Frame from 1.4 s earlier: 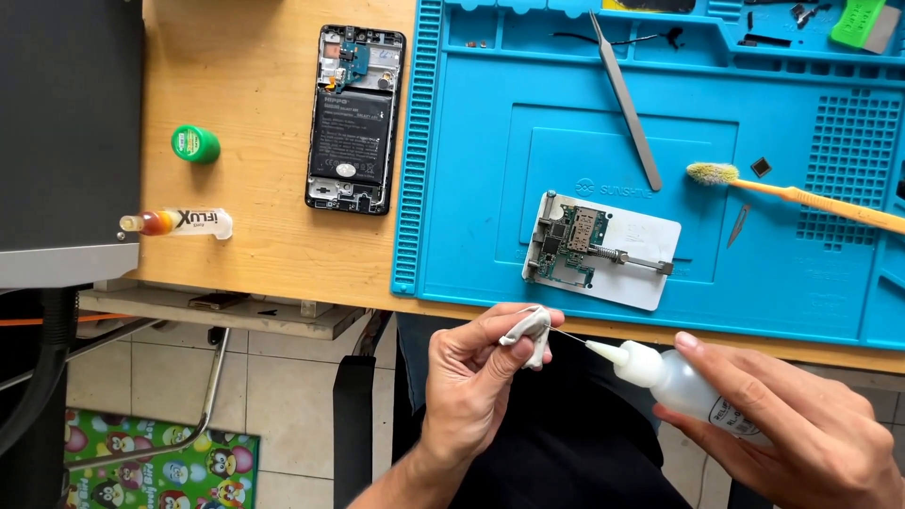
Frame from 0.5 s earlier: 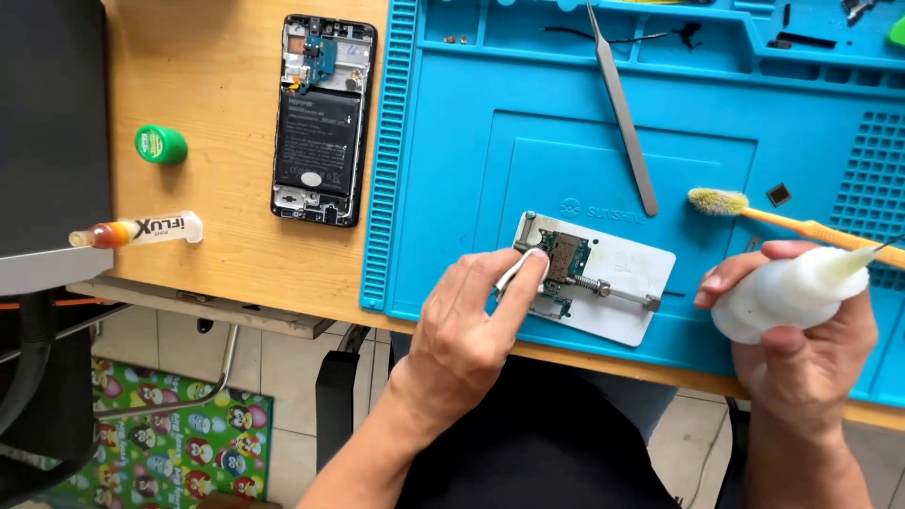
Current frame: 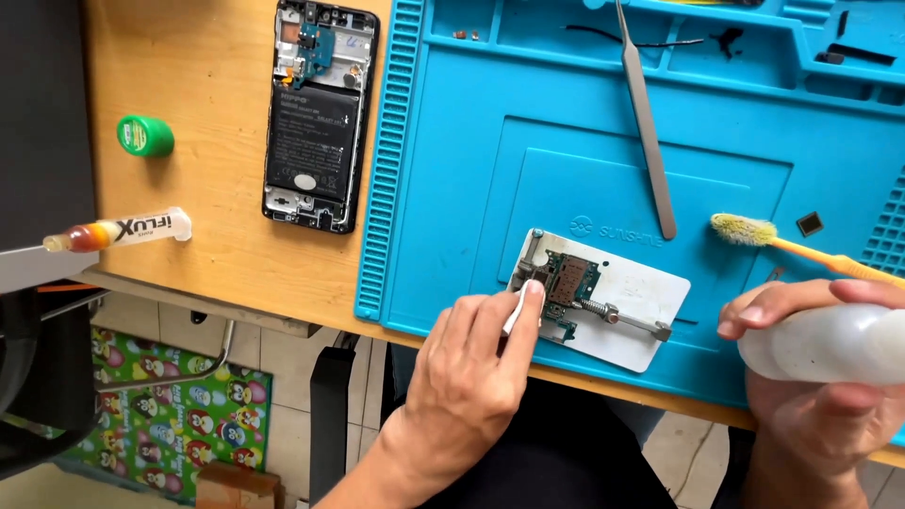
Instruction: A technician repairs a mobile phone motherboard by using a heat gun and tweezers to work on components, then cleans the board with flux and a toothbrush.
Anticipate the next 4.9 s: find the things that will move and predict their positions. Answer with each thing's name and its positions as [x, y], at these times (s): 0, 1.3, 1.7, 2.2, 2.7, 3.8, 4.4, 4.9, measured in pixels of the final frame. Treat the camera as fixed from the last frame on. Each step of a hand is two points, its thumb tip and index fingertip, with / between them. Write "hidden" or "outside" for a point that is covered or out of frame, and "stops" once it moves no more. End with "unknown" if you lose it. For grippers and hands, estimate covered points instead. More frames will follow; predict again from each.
clear needle-tip squeeze bottle: [834, 346] [827, 308] outside outside stops
white cleaning cloth: [520, 307] [514, 298] [366, 351] [328, 442] [486, 456] [539, 298] [549, 266] [532, 288]
white clamp holder with phone motherboard: [598, 300] [598, 300] [598, 300] [598, 300] [598, 300] [593, 313] [597, 321] [593, 321]
left hand: [519, 305]/[534, 281] [511, 309]/[518, 288] [352, 357]/[363, 337] [282, 422]/[330, 413] [511, 460]/[501, 434] [534, 288]/[537, 266] [537, 260]/[537, 253] [526, 294]/[526, 287]
right hand: [852, 392]/[834, 289] [776, 340]/[851, 263] outside [362, 263]/[345, 151] [535, 443]/[541, 426] [623, 333]/[623, 320] [620, 341]/[625, 328] [623, 345]/[623, 329]

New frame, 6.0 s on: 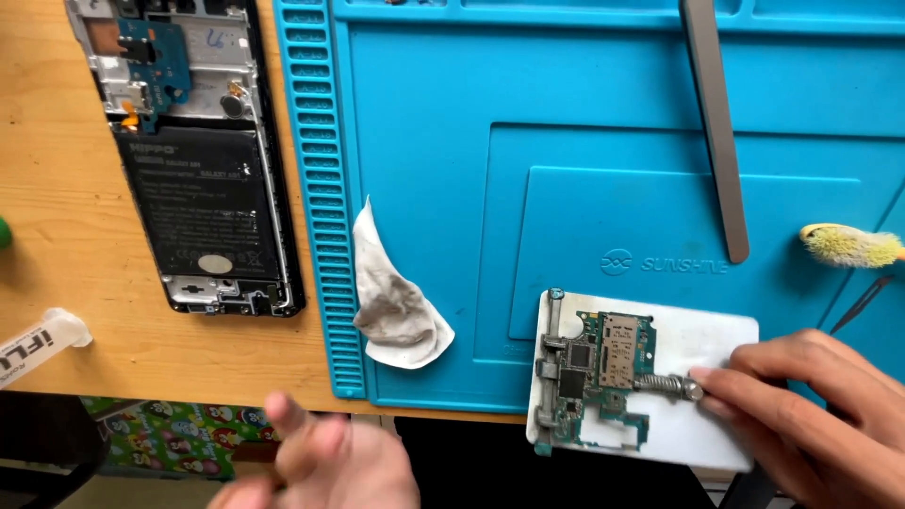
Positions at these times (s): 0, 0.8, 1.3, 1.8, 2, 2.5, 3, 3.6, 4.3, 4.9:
clear needle-tip squeeze bottle: outside outside outside outside outside outside outside [257, 456] [468, 473] [476, 470]
white clamp holder with phone motherboard: [643, 380] [643, 347] [640, 354] [645, 356] [650, 353] [623, 298] [620, 313] stops
yellow toothbrush: outside outside outside outside outside outside outside outside [850, 393] [795, 403]
right hand: [711, 399]/[698, 365] [798, 455]/[826, 446] [753, 339]/[721, 346] outside outside [850, 79]/[846, 90] outside outside [882, 409]/[845, 367] [852, 426]/[777, 385]

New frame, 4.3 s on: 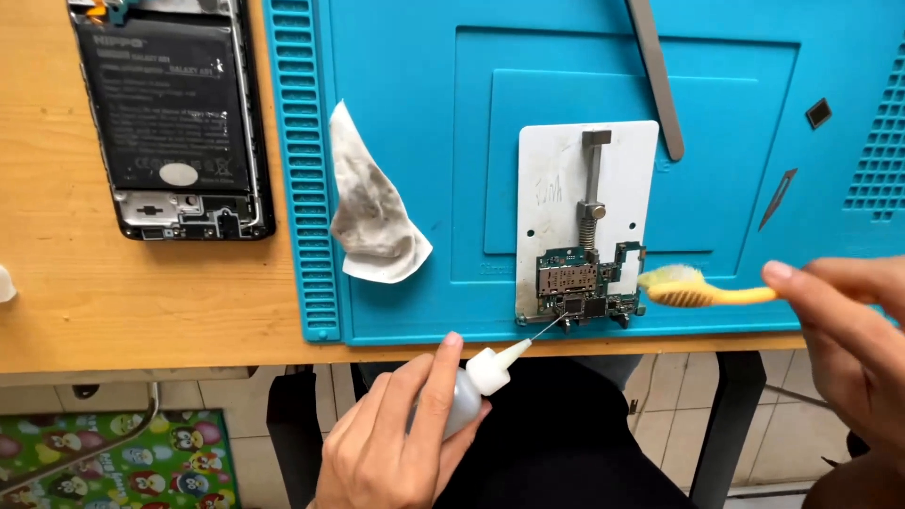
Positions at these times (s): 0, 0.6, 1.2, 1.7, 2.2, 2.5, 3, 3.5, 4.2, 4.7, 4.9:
clear needle-tip squeeze bottle: [455, 400] [463, 398] [392, 408] [216, 350] [215, 347] [218, 334] [235, 327] [239, 331] [234, 325] [390, 352] [446, 354]
yellow toothbrush: [778, 293] [736, 306] [717, 297] [724, 291] [719, 289] [715, 293] [700, 295] [709, 330] [722, 377] [638, 354] [750, 432]
left hand: [485, 388]/[453, 338] [489, 388]/[455, 336] [429, 393]/[367, 348] [276, 338]/[168, 326] [275, 333]/[159, 313] [273, 319]/[161, 302] [280, 313]/[166, 293] [287, 318]/[173, 302] [284, 315]/[174, 299] [423, 348]/[385, 322] [462, 371]/[469, 320]
right hand: [803, 295]/[770, 260] [783, 309]/[720, 282] [754, 304]/[685, 274] [756, 298]/[697, 264] [759, 294]/[688, 261] [751, 307]/[685, 269] [756, 316]/[673, 274] unknown

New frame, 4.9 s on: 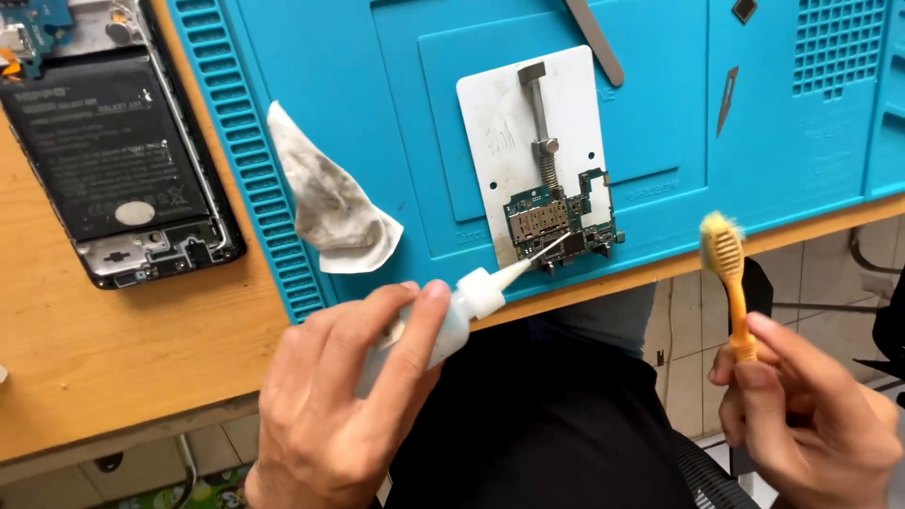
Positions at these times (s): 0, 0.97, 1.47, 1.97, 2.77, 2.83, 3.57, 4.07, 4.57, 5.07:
clear needle-tip squeeze bottle: [424, 332] [336, 307] [315, 329] [317, 324] [210, 321] [176, 336] outside outside stops
white clamp holder with phone motherboard: [539, 160] [539, 160] [539, 160] [539, 160] [539, 160] [539, 160] [521, 119] [524, 176] [538, 146] [522, 132]
yellow toothbrush: [741, 339] [614, 327] [606, 325] [619, 316] [707, 263] [785, 229] [843, 20] stops
long metal tweezers: [585, 17] [585, 17] [585, 17] [585, 17] [585, 17] [585, 17] [585, 17] [585, 17] [585, 17] outside
left hand: [436, 341]/[432, 291] [365, 287]/[300, 252] [353, 310]/[267, 285] [356, 303]/[279, 281] [256, 317]/[137, 292] [231, 324]/[101, 306] outside [344, 212]/[290, 170] [585, 253]/[572, 195] [724, 66]/[768, 18]
right hand: [750, 360]/[760, 321] [632, 363]/[613, 327] [625, 360]/[615, 318] [641, 349]/[622, 310] [721, 309]/[695, 281] [778, 262]/[753, 280] [552, 40]/[507, 71] [629, 126]/[602, 136] [771, 38]/[690, 25] outside

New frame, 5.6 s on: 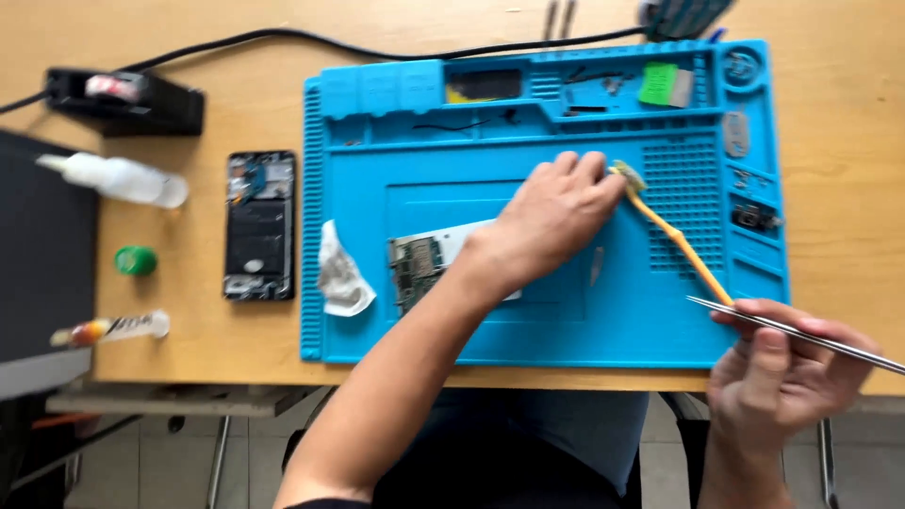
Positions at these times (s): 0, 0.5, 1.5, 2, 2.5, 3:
white clamp holder with phone motherboard: [450, 266] [450, 266] [501, 280] [525, 284] stops
long metal tweezers: [799, 336] [771, 312] [535, 297] [702, 346] [751, 276] [592, 450]
iFlux syringe: [112, 329] [112, 329] [112, 329] [112, 329] [112, 329] [318, 320]
left hand: [609, 199]/[628, 183] [619, 198]/[626, 191] [335, 352]/[327, 352] [367, 179]/[369, 178] [121, 336]/[21, 345] [285, 354]/[283, 313]
right hand: [773, 326]/[812, 325] [781, 307]/[802, 300] [546, 290]/[533, 274] [679, 294]/[675, 289] [730, 370]/[757, 297] [602, 451]/[587, 405]

